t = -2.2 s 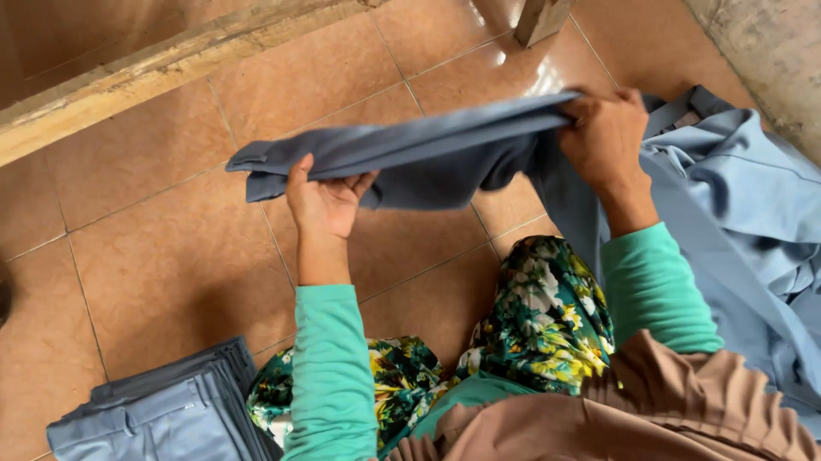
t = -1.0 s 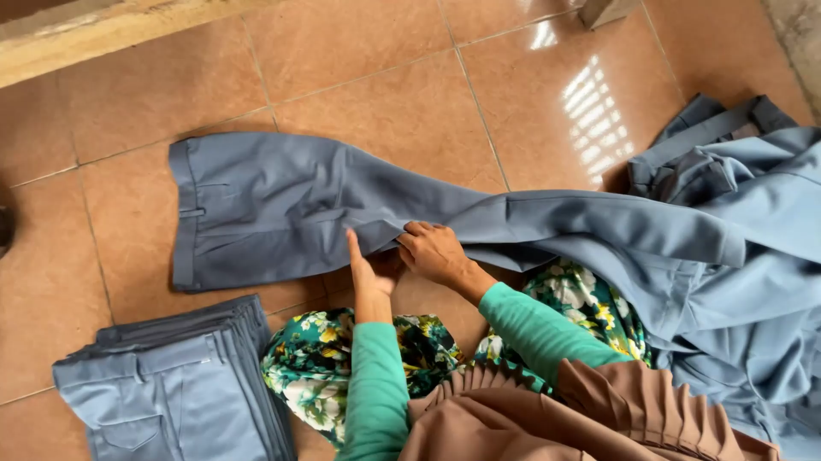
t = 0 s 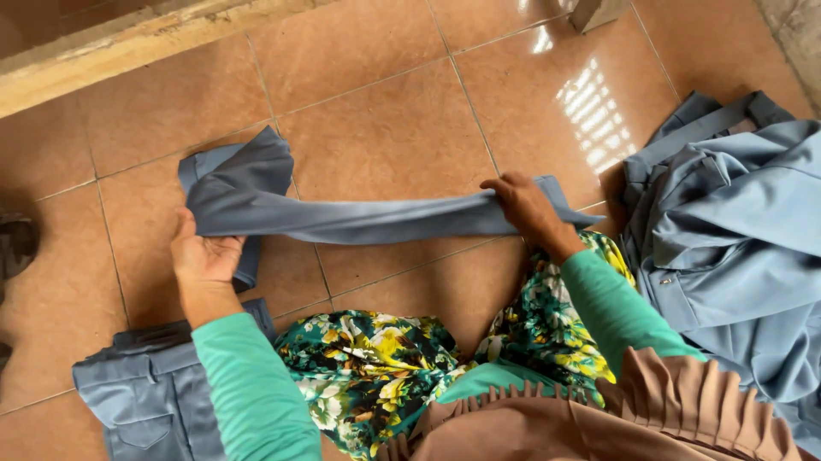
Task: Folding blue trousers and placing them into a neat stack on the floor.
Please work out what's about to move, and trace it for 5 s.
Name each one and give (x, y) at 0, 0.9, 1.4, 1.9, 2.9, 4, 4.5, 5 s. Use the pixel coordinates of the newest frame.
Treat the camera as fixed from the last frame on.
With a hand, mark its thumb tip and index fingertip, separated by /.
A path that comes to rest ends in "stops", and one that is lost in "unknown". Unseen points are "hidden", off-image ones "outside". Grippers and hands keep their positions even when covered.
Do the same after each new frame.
blue trousers: (346, 218) (360, 221) (365, 217) (365, 222) (442, 188) (365, 198) (455, 211) (434, 224)
left hand: (177, 204)/(209, 193) (323, 265)/(308, 257) (373, 279)/(372, 274) (383, 285)/(383, 284) (514, 239)/(506, 210) (373, 244)/(367, 222) (498, 262)/(491, 239) (381, 247)/(374, 249)
right hand: (502, 193)/(486, 178) (526, 206)/(529, 192) (524, 193)/(534, 193) (529, 211)/(551, 197) (659, 142)/(650, 107) (506, 208)/(515, 197) (525, 188)/(534, 153) (452, 253)/(454, 225)

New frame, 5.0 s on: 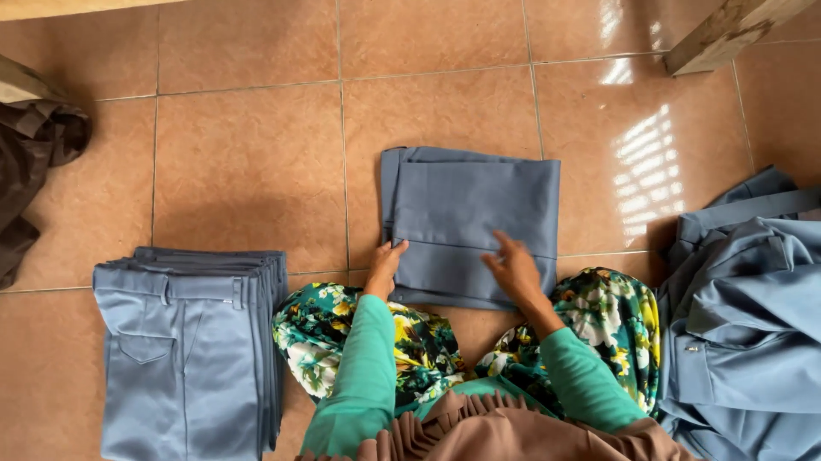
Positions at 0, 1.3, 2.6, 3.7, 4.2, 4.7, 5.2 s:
blue trousers: (471, 227) (440, 195) (437, 194) (460, 227) (424, 240) (455, 219) (436, 249)
left hand: (411, 235)/(403, 235) (399, 238)/(389, 219) (403, 235)/(393, 215) (418, 251)/(384, 252) (431, 221)/(381, 206) (445, 275)/(432, 299) (418, 279)/(387, 262)
right hand: (483, 260)/(491, 233) (437, 201)/(446, 175) (515, 240)/(532, 220) (488, 303)/(508, 246) (467, 289)/(465, 288) (479, 274)/(473, 283) (520, 224)/(516, 232)

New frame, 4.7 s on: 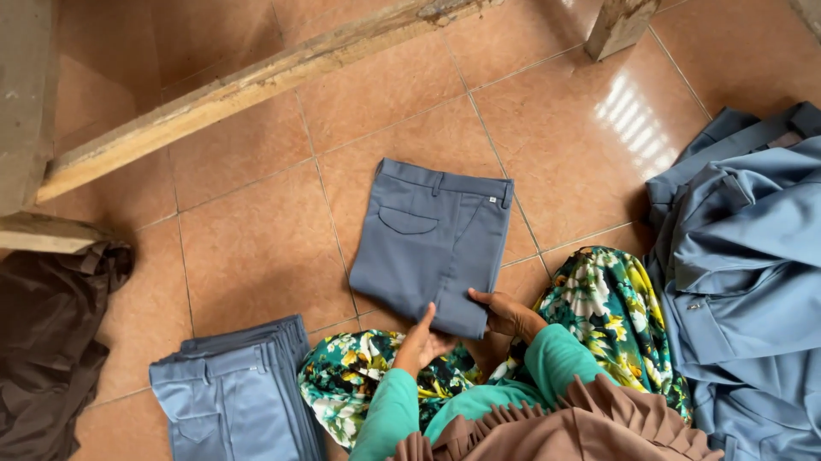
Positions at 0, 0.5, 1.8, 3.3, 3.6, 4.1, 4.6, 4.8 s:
blue trousers: (431, 246) (424, 274) (229, 439) (215, 428) stops
left hand: (434, 299)/(435, 324) (400, 309)/(376, 301) outside (273, 331)/(248, 323) (310, 302)/(286, 292) (384, 263)/(364, 248) (557, 229)/(544, 204) (641, 251)/(618, 225)
right hand: (469, 290)/(472, 299) (495, 233)/(499, 241) (263, 355)/(262, 318) (309, 312)/(297, 287) (344, 289)/(340, 259) (410, 259)/(412, 230) (567, 223)/(584, 199) (666, 234)/(666, 212)

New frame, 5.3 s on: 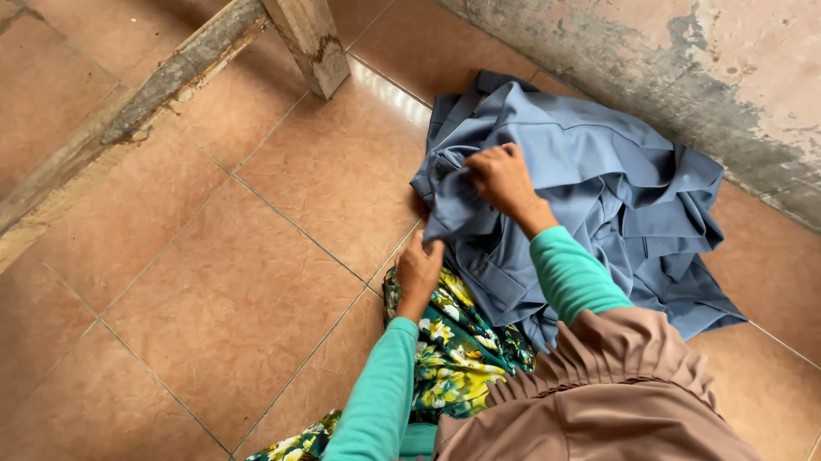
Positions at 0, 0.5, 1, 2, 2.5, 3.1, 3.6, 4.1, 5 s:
blue trousers: (558, 179) (546, 186) (534, 171) (531, 186) (490, 185) (396, 210) (338, 266) (301, 289) (249, 353)
left hand: (443, 242)/(431, 235) (514, 276)/(474, 265) (430, 232)/(410, 219) (354, 249)/(351, 257) (303, 231)/(269, 220) (215, 365)/(199, 361) (175, 424)/(225, 424) (217, 404)/(240, 414) (205, 414)/(239, 427)
right hand: (471, 176)/(469, 170) (503, 128)/(503, 119) (506, 103)/(505, 93) (410, 267)/(413, 267) (473, 240)/(452, 219) (347, 278)/(326, 270) (278, 370)/(269, 368) (326, 340)/(315, 339) (352, 354)/(327, 344)

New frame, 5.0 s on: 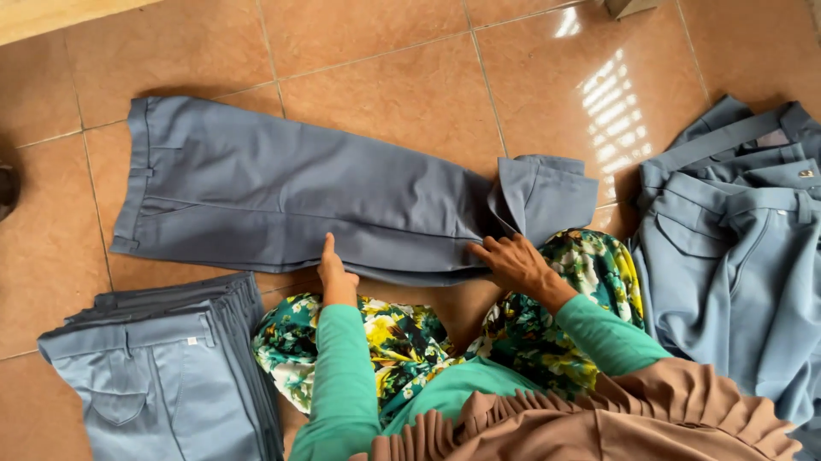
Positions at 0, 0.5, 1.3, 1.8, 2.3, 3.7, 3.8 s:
blue trousers: (353, 199) (336, 193) (335, 211) (349, 189) (357, 190) (346, 188) (347, 189)
left hand: (325, 226)/(330, 254) (205, 212)/(217, 206) (372, 262)/(355, 237) (383, 256)/(382, 238) (381, 254)/(378, 235) (383, 231)/(382, 239) (375, 226)/(377, 234)
right hand: (484, 269)/(473, 246) (505, 209)/(493, 206) (489, 233)/(502, 222) (537, 197)/(546, 184) (541, 159)/(547, 131) (540, 225)/(541, 213) (543, 211)/(551, 191)

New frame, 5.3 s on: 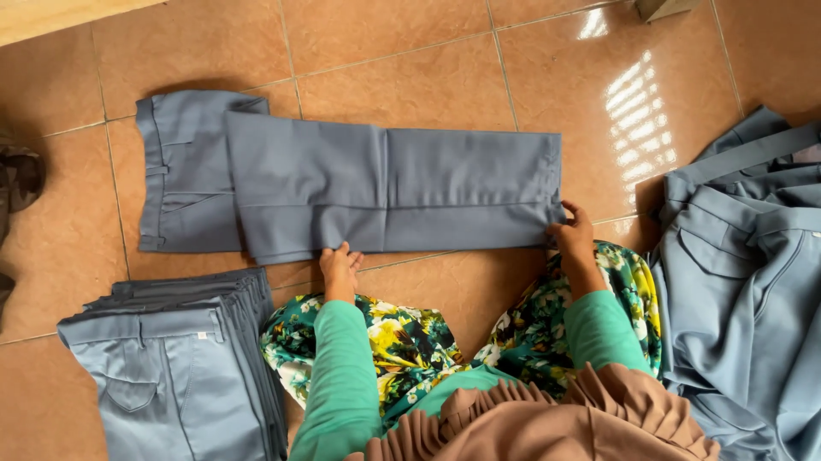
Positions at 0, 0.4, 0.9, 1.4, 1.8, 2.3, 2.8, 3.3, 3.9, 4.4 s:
blue trousers: (353, 186) (356, 186) (364, 187) (443, 182) (378, 177) (372, 180) (432, 195) (439, 197) (419, 199) (415, 194)
left hand: (345, 241)/(334, 240) (358, 247)/(355, 256) (407, 214)/(396, 197) (542, 242)/(540, 222) (365, 190)/(378, 208) (371, 231)/(355, 209) (437, 258)/(436, 231) (378, 240)/(382, 221) (367, 239)/(332, 218) (383, 233)/(369, 210)
right hand: (548, 228)/(565, 197) (538, 209)/(566, 199) (553, 186)/(568, 176) (643, 147)/(650, 119) (437, 202)/(442, 169) (512, 217)/(534, 196) (567, 206)/(577, 183) (406, 254)/(409, 211) (464, 229)/(464, 211) (436, 209)/(440, 182)

